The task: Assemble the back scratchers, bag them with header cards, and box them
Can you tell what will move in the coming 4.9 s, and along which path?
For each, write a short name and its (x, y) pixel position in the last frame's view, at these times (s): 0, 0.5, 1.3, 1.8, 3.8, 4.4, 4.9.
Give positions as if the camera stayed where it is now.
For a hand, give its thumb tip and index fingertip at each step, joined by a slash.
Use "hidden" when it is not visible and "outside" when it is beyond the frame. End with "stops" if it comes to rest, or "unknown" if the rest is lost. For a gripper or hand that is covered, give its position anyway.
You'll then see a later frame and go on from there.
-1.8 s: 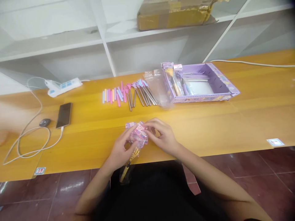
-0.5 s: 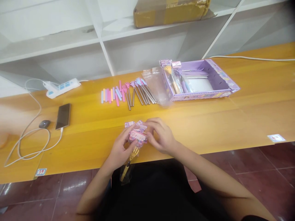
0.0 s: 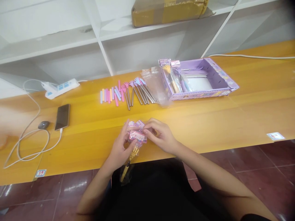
bagged yellow back scratcher with header card: (131, 158) (129, 159) (130, 159) (130, 155) hidden (178, 76) (178, 76)
left hand: (136, 140)/(130, 120) (137, 139)/(138, 133) (133, 136)/(137, 133) (127, 133)/(129, 129) (120, 136)/(124, 126) (130, 142)/(133, 142) (96, 102)/(95, 100)
right hand: (144, 131)/(143, 133) (140, 139)/(138, 138) (143, 144)/(137, 144) (138, 150)/(141, 153) unknown

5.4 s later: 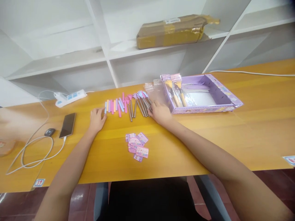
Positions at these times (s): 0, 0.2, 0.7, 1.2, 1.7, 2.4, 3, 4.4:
light blue handle sleeve: (106, 107) (104, 110) (104, 111) (101, 111) (101, 126) (135, 150) (137, 153) (136, 155)
telescopic back scratcher with blue claw: (150, 103) (150, 103) (149, 103) (147, 101) (163, 103) (173, 146) (173, 148) (171, 150)
left hand: (105, 114)/(105, 109) (106, 114)/(106, 111) (105, 115)/(103, 112) (101, 114)/(103, 114) (103, 131)/(104, 134) (129, 153)/(135, 147) (129, 155)/(136, 150) (127, 157)/(137, 152)
right hand: (148, 109)/(152, 108) (148, 109)/(151, 107) (149, 109)/(150, 109) (151, 108)/(151, 108) (161, 112)/(165, 115) (170, 142)/(162, 147) (170, 144)/(163, 147) (165, 147)/(156, 151)

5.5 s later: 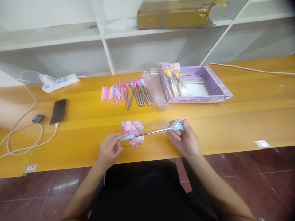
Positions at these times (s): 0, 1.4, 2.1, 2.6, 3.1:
light blue handle sleeve: (126, 138) (128, 141) (131, 142) (134, 143) (135, 147)
telescopic back scratcher with blue claw: (157, 131) (149, 137) (148, 139) (150, 141) (153, 146)
left hand: (118, 141)/(128, 135) (119, 144)/(130, 138) (121, 145)/(131, 139) (131, 146)/(136, 141) (133, 149)/(137, 145)
right hand: (184, 119)/(173, 125) (169, 129)/(156, 136) (164, 131)/(151, 137) (165, 132)/(149, 141) (162, 141)/(148, 144)

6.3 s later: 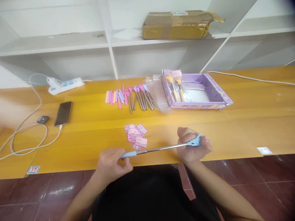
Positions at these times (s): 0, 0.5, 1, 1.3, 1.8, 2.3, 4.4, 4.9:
light blue handle sleeve: (129, 155) (126, 152) (136, 150) (134, 151) (132, 149) (164, 130) (90, 152) (94, 152)
telescopic back scratcher with blue claw: (166, 147) (161, 143) (154, 144) (153, 145) (153, 143) (216, 128) (180, 142) (181, 143)
left hand: (124, 155)/(123, 161) (122, 151)/(121, 159) (132, 151)/(132, 157) (130, 152)/(127, 159) (128, 149)/(127, 157) (111, 146)/(105, 160) (93, 147)/(87, 155) (97, 147)/(94, 151)
right hand: (207, 136)/(186, 149) (196, 128)/(181, 144) (162, 137)/(155, 152) (159, 140)/(149, 144) (162, 136)/(159, 147) (252, 121)/(247, 129) (276, 115)/(265, 138) (282, 114)/(245, 136)

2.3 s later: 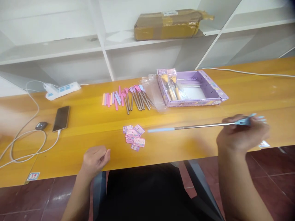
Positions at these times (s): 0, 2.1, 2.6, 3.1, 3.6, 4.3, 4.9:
light blue handle sleeve: (161, 130) (89, 155) (93, 154) (122, 153) (125, 153) (133, 153) (134, 153)
telescopic back scratcher with blue claw: (212, 125) (177, 140) (177, 141) (157, 148) (153, 148) (150, 151) (149, 151)
left hand: (109, 148)/(103, 162) (92, 150)/(86, 159) (95, 149)/(93, 154) (117, 149)/(116, 157) (122, 152)/(121, 157) (130, 152)/(132, 153) (130, 152)/(131, 153)
right hand: (246, 116)/(242, 124) (270, 109)/(261, 132) (274, 108)/(240, 131) (192, 142)/(176, 158) (179, 141)/(166, 159) (151, 146)/(148, 161) (151, 143)/(144, 157)

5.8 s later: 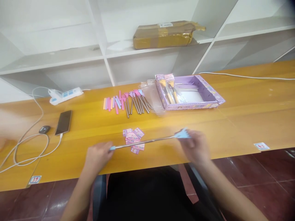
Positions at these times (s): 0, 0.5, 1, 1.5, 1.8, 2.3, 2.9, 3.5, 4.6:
light blue handle sleeve: (111, 148) (83, 149) (85, 152) (88, 151) (99, 149) (135, 154) (130, 149) (121, 140) hidden
telescopic back scratcher with blue claw: (151, 141) (176, 135) (175, 138) (175, 138) (165, 137) (150, 151) (144, 144) (128, 127) hidden
clear plastic bag: (154, 98) (154, 98) (154, 98) (154, 98) (154, 98) (154, 98) (154, 98) (152, 98) (108, 127)
left hand: (112, 147)/(111, 153) (84, 145)/(82, 152) (85, 147)/(84, 154) (88, 147)/(86, 154) (97, 147)/(96, 153) (129, 152)/(131, 154) (133, 148)/(131, 150) (122, 141)/(124, 137) unknown
right hand: (179, 132)/(185, 150) (264, 112)/(274, 136) (265, 123)/(249, 134) (257, 121)/(253, 139) (228, 120)/(222, 138) (163, 146)/(160, 166) (156, 138)/(155, 156) (162, 109)/(160, 110) (143, 155)/(141, 159)

